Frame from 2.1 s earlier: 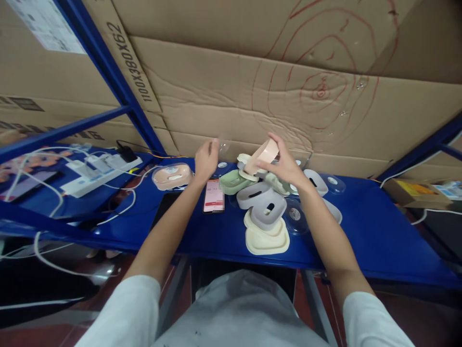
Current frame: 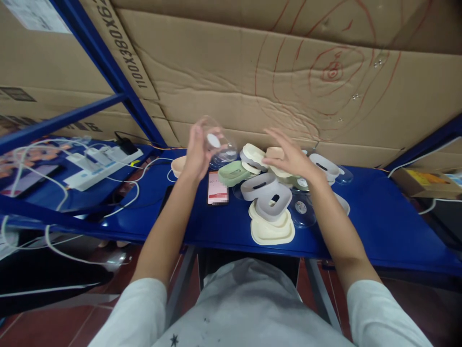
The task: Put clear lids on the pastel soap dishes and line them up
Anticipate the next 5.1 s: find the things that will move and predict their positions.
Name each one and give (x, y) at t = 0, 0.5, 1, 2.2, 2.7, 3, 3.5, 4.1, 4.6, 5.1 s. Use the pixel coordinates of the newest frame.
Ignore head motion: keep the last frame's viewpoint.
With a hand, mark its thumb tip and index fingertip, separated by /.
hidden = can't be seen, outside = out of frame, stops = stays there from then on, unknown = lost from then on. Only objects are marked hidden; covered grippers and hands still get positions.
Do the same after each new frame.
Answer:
pink soap dish: (178, 167) (195, 154) (203, 148) (257, 140) (243, 144) stops
clear lid: (215, 139) (281, 144) (278, 147) hidden (277, 147) stops
phone with lit pink screen: (218, 188) (218, 188) (218, 188) (218, 188) (218, 188) (218, 188) (217, 187) (203, 197) stops
cream soap dish base: (273, 232) (273, 232) (273, 232) (273, 232) (273, 232) (273, 232) (273, 232) (273, 232) (287, 218) (265, 227)
cream soap dish base: hidden hidden hidden (293, 146) (303, 174) stops
right hand: (262, 162)/(261, 131) (287, 149)/(279, 144) (282, 148)/(276, 142) (310, 138)/(319, 126) (280, 193)/(273, 183) (268, 232)/(264, 224) (295, 229)/(296, 211) (295, 230)/(295, 211) (295, 232)/(289, 225) (292, 224)/(288, 211)

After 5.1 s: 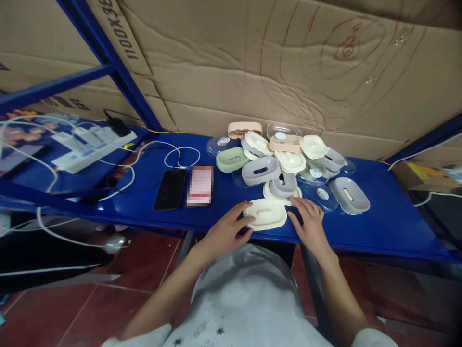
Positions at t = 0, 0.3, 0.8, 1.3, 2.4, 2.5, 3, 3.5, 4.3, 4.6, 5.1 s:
cream soap dish base: (265, 214) (257, 214) (264, 211) (256, 223) hidden hidden hidden hidden hidden hidden hidden
gray soap dish: (283, 183) (283, 183) (283, 183) (283, 192) (263, 215) (263, 215) (260, 215) (264, 221) (258, 215) (258, 214) (254, 217)
clear lid: (315, 172) (315, 172) (315, 172) (315, 172) (315, 172) (315, 172) (315, 172) (315, 172) (315, 172) (304, 178) (292, 209)
left hand: (251, 228)/(257, 221) (251, 227)/(257, 208) (254, 229)/(260, 221) (245, 235)/(246, 233) (253, 232)/(261, 219) (253, 232)/(260, 218) (253, 235)/(258, 222) (257, 243)/(262, 223) (252, 233)/(254, 222) (253, 233)/(254, 222) (250, 233)/(250, 197)
right hand: (292, 212)/(288, 199) (278, 225)/(269, 219) (299, 215)/(292, 207) (282, 200)/(286, 188) (269, 237)/(264, 230) (271, 236)/(265, 228) (268, 235)/(261, 224) (275, 242)/(268, 231) (316, 181)/(318, 164) (301, 191)/(305, 169) (305, 224)/(310, 200)

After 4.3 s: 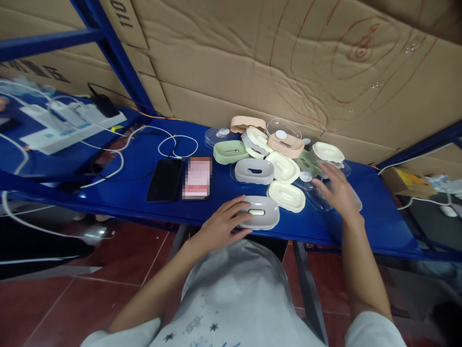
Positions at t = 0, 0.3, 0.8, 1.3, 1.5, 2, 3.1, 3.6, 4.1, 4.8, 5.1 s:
gray soap dish: (258, 212) (259, 212) (254, 214) (252, 218) (253, 217) (264, 222) (382, 212) stops
clear lid: (306, 176) (306, 178) (295, 209) (253, 216) (253, 214) (267, 221) (385, 208) stops
gray soap dish: (254, 171) (254, 171) (254, 171) (254, 171) (254, 171) (254, 171) (252, 170) (273, 185) (294, 196) (271, 209) (269, 209)
left hand: (250, 230)/(254, 219) (251, 230)/(254, 219) (248, 230)/(251, 193) (250, 233)/(251, 195) (250, 233)/(252, 198) (248, 233)/(249, 196) (239, 199)/(240, 181) (238, 201)/(239, 198) (266, 224)/(278, 208) (258, 222)/(261, 215) (237, 190)/(239, 191)
right hand: (315, 181)/(318, 165) (299, 190)/(305, 169) (303, 223)/(310, 200) (265, 234)/(262, 210) (266, 231)/(265, 208) (277, 235)/(281, 213) (262, 195)/(259, 174) (283, 205)/(279, 195) (300, 214)/(299, 206) (276, 229)/(269, 218) (275, 230)/(276, 209)

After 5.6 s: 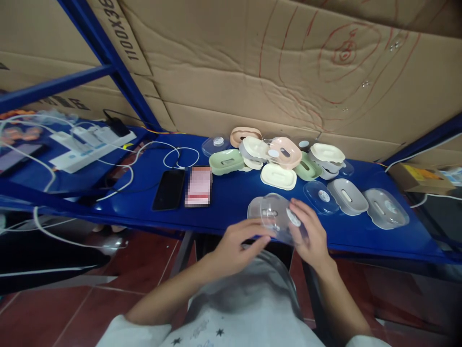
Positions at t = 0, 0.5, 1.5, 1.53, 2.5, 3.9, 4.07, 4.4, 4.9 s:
gray soap dish: (264, 212) (270, 211) (383, 172) (384, 173) (366, 178) stops
clear lid: (282, 218) (272, 206) (384, 167) (385, 168) (367, 174) stops
cream soap dish base: (279, 176) (279, 176) (279, 176) (279, 176) (254, 196) (255, 215) (256, 217) (247, 225) hidden
green soap dish: (308, 168) (308, 168) (308, 168) (308, 168) (308, 168) (281, 207) (282, 212) (269, 220) (274, 219)
left hand: (267, 238)/(276, 237) (261, 222)/(266, 208) (257, 221)/(261, 210) (257, 221)/(262, 210) (254, 215)/(261, 201) (259, 227)/(264, 201) (261, 231)/(264, 201) (263, 236)/(267, 203) (264, 239)/(269, 205)
right hand: (291, 225)/(290, 206) (277, 226)/(277, 195) (379, 179)/(402, 167) (379, 179)/(399, 168) (275, 205)/(265, 196) (298, 198)/(294, 190) (289, 212)/(291, 192) (272, 237)/(266, 220) (280, 238)/(266, 226)

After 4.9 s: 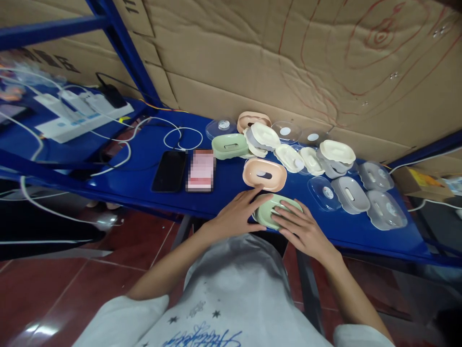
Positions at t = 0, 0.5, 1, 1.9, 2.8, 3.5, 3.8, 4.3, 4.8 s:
green soap dish: (277, 211) (270, 206) stops
clear lid: hidden hidden hidden (281, 203) (273, 206) stops
left hand: (265, 229)/(274, 196) (264, 227)/(271, 190) (264, 225)/(272, 200) (262, 223)/(269, 187) (267, 225)/(270, 187) (266, 223)/(270, 189) stops
right hand: (281, 229)/(269, 217) (271, 227)/(260, 211) (278, 220)/(270, 205) (300, 200)/(293, 191) (273, 225)/(270, 204) stops

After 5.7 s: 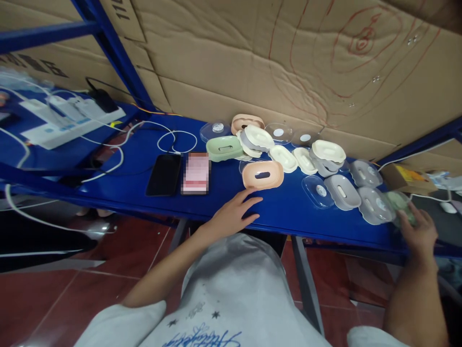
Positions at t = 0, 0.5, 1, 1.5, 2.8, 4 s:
pink soap dish: (263, 174) (267, 200) (277, 203) (291, 199) (284, 217) (268, 190)
clear lid: (245, 168) (245, 168) (245, 168) (254, 180) (233, 180) (237, 172)
cream soap dish base: (283, 158) (283, 158) (283, 158) (283, 158) (273, 185) hidden
left hand: (258, 216)/(263, 201) (256, 213)/(262, 211) (250, 198)/(257, 182) (247, 187)/(247, 184) (264, 221)/(267, 220) (242, 179)/(243, 169)
right hand: (398, 214)/(406, 204) (370, 206)/(383, 189) (292, 204)/(297, 189) (306, 198)/(306, 195) (288, 196)/(283, 195) (283, 202)/(275, 194)

